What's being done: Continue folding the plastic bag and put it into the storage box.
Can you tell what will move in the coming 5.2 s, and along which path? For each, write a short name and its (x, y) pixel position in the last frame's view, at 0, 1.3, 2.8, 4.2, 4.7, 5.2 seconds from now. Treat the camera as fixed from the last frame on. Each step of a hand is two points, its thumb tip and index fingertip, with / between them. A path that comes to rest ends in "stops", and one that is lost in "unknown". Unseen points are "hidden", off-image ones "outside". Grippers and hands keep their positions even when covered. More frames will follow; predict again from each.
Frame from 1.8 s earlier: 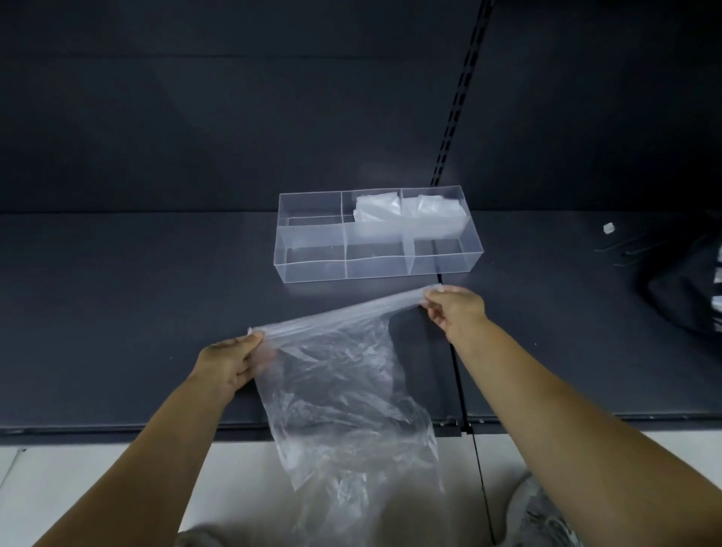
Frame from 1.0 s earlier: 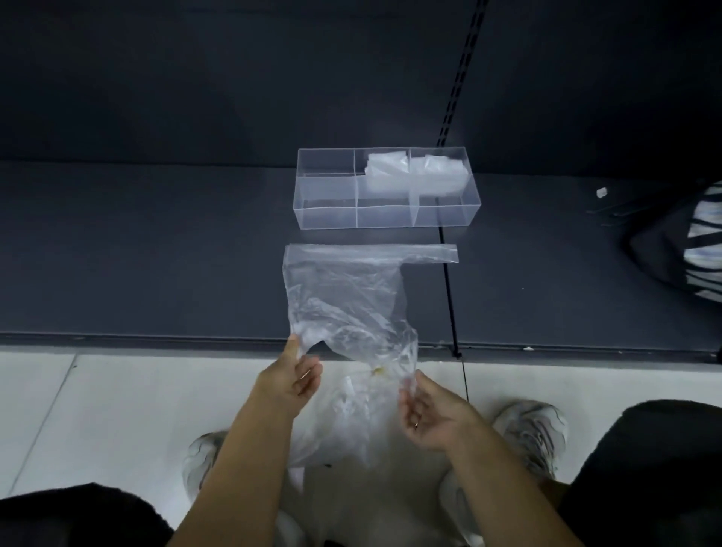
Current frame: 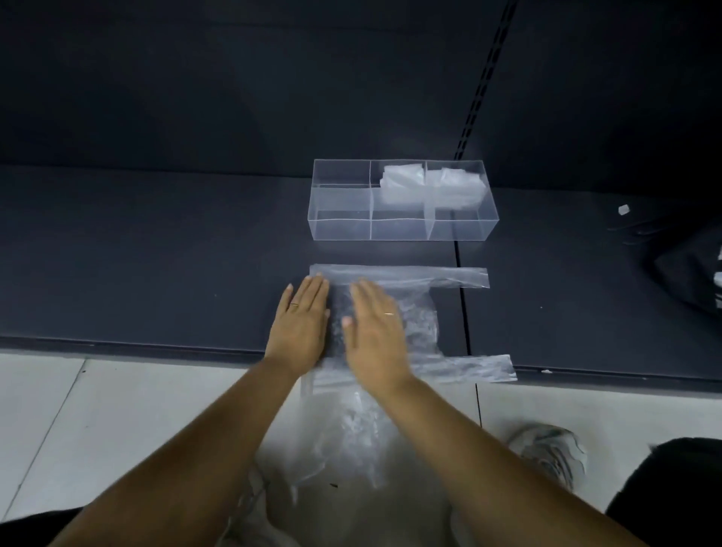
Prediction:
translucent plastic bag: (367, 321) (369, 305) (379, 278) (379, 273) (369, 279) (378, 287)
left hand: (321, 310)/(320, 272) (314, 316)/(312, 324) (325, 294)/(331, 289) (332, 324)/(315, 294) (332, 324)/(314, 288) (351, 328)/(336, 290)
right hand: (349, 312)/(355, 279) (448, 330)/(450, 340) (421, 284)/(424, 290) (316, 298)/(324, 267) (430, 265)/(431, 244) (438, 290)/(445, 290)

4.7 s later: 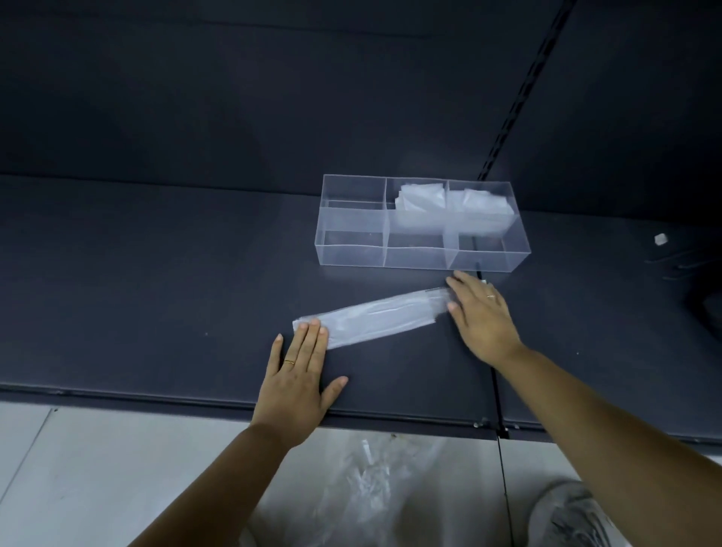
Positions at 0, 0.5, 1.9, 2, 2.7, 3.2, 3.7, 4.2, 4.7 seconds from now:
translucent plastic bag: (384, 316) (400, 331) (396, 371) (399, 376) (397, 359) (394, 362) (389, 361) (381, 360) (394, 259)
left hand: (342, 374)/(321, 325) (365, 379)/(346, 329) (445, 420)/(436, 373) (443, 447)/(424, 379) (380, 345)/(377, 368) (370, 336)/(373, 329) (387, 371)/(369, 322) (394, 377)/(352, 321) (383, 246)/(377, 232)
right hand: (451, 299)/(452, 275) (463, 333)/(472, 334) (437, 395)/(441, 395) (437, 394)/(441, 394) (403, 359)/(412, 345) (405, 354)/(409, 353) (409, 361)/(427, 355) (395, 359)/(399, 360) (408, 263)/(411, 267)

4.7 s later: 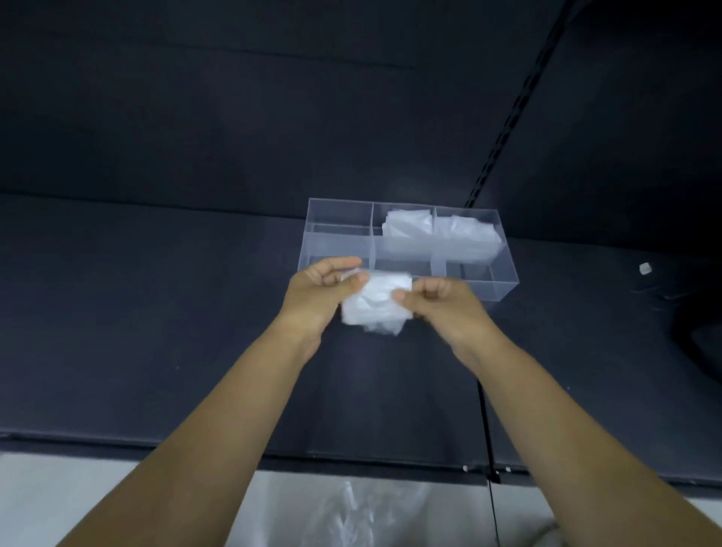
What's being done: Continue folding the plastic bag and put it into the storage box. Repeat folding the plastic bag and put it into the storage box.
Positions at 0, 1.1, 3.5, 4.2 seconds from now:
translucent plastic bag: (377, 300) (404, 223) stops
translucent plastic bag: (355, 517) hidden outside (442, 546)
left hand: (367, 278)/(361, 263) (365, 364)/(341, 339) outside outside
right hand: (393, 296)/(396, 300) (386, 236)/(394, 244) outside outside

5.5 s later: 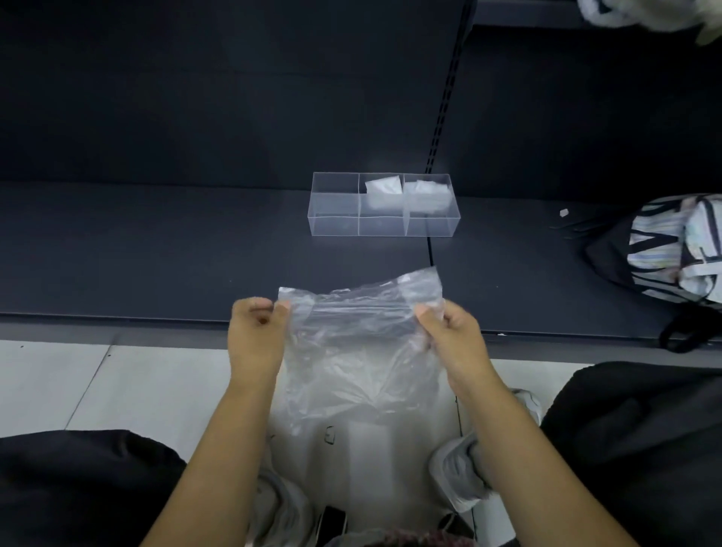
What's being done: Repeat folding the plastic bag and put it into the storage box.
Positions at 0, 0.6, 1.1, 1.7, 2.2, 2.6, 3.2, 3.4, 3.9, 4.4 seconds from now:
translucent plastic bag: (359, 350) (359, 340) (353, 310) (344, 311) (358, 289) (364, 290) (363, 283) (362, 281) (362, 284) (364, 290)
left hand: (283, 296)/(273, 304) (295, 260)/(295, 289) (297, 260)/(299, 281) (287, 261)/(288, 277) (294, 235)/(296, 243) (311, 307)/(316, 314) (325, 298)/(323, 311) (317, 301)/(313, 310) (310, 311)/(308, 321) (310, 321)/(315, 335)
right hand: (416, 306)/(422, 326) (466, 288)/(461, 292) (438, 274)/(443, 266) (423, 263)/(427, 280) (442, 240)/(441, 241) (443, 343)/(442, 365) (448, 326)/(448, 328) (459, 312)/(458, 314) (461, 301)/(461, 301) (470, 317)/(466, 318)

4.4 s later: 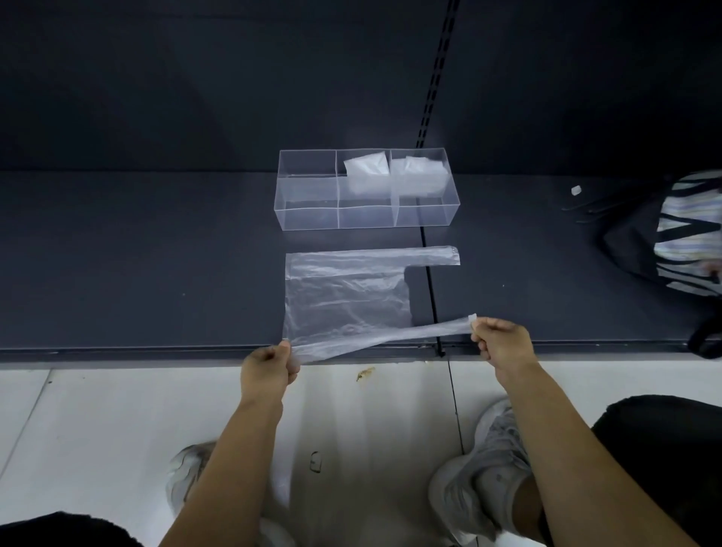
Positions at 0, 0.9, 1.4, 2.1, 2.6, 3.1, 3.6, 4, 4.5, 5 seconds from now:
translucent plastic bag: (347, 300) (332, 293) (315, 295) (316, 301) (351, 297) (343, 288) (339, 283) (334, 286) (324, 286) (328, 292)
left hand: (284, 341)/(289, 359) (373, 304)/(361, 287) (395, 278)/(394, 287) (404, 287)/(402, 296) (345, 332)/(316, 296) (342, 324)/(310, 286) (337, 319)/(307, 282) (335, 338)/(313, 302) (311, 302)/(294, 269) (296, 368)/(300, 336)
right hand: (474, 325)/(470, 329) (444, 294)/(442, 297) (422, 279)/(421, 288) (417, 278)/(420, 288) (463, 309)/(453, 305) (481, 310)/(482, 303) (447, 293)/(446, 289) (451, 306)/(447, 292) (318, 291)/(333, 262) (385, 312)/(398, 283)

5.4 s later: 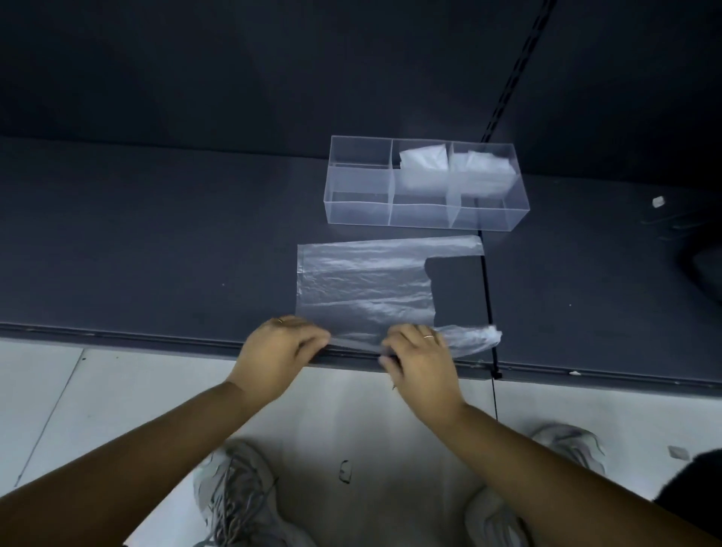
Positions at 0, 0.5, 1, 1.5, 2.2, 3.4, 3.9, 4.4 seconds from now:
translucent plastic bag: (368, 293) (369, 274) (370, 270) (370, 271) (368, 257) (380, 264) (383, 280) (382, 293)
left hand: (322, 335)/(327, 337) (302, 251)/(302, 259) (330, 261)/(331, 249) (349, 295)/(340, 257) (299, 250)/(301, 264) (358, 288)/(335, 251) (449, 337)/(427, 274) (400, 294)/(411, 299)
right hand: (382, 366)/(386, 353) (470, 258)/(470, 263) (451, 245)/(456, 252) (409, 305)/(391, 287) (411, 244)/(412, 262) (448, 244)/(448, 234) (449, 292)/(454, 296) (417, 332)/(403, 297)

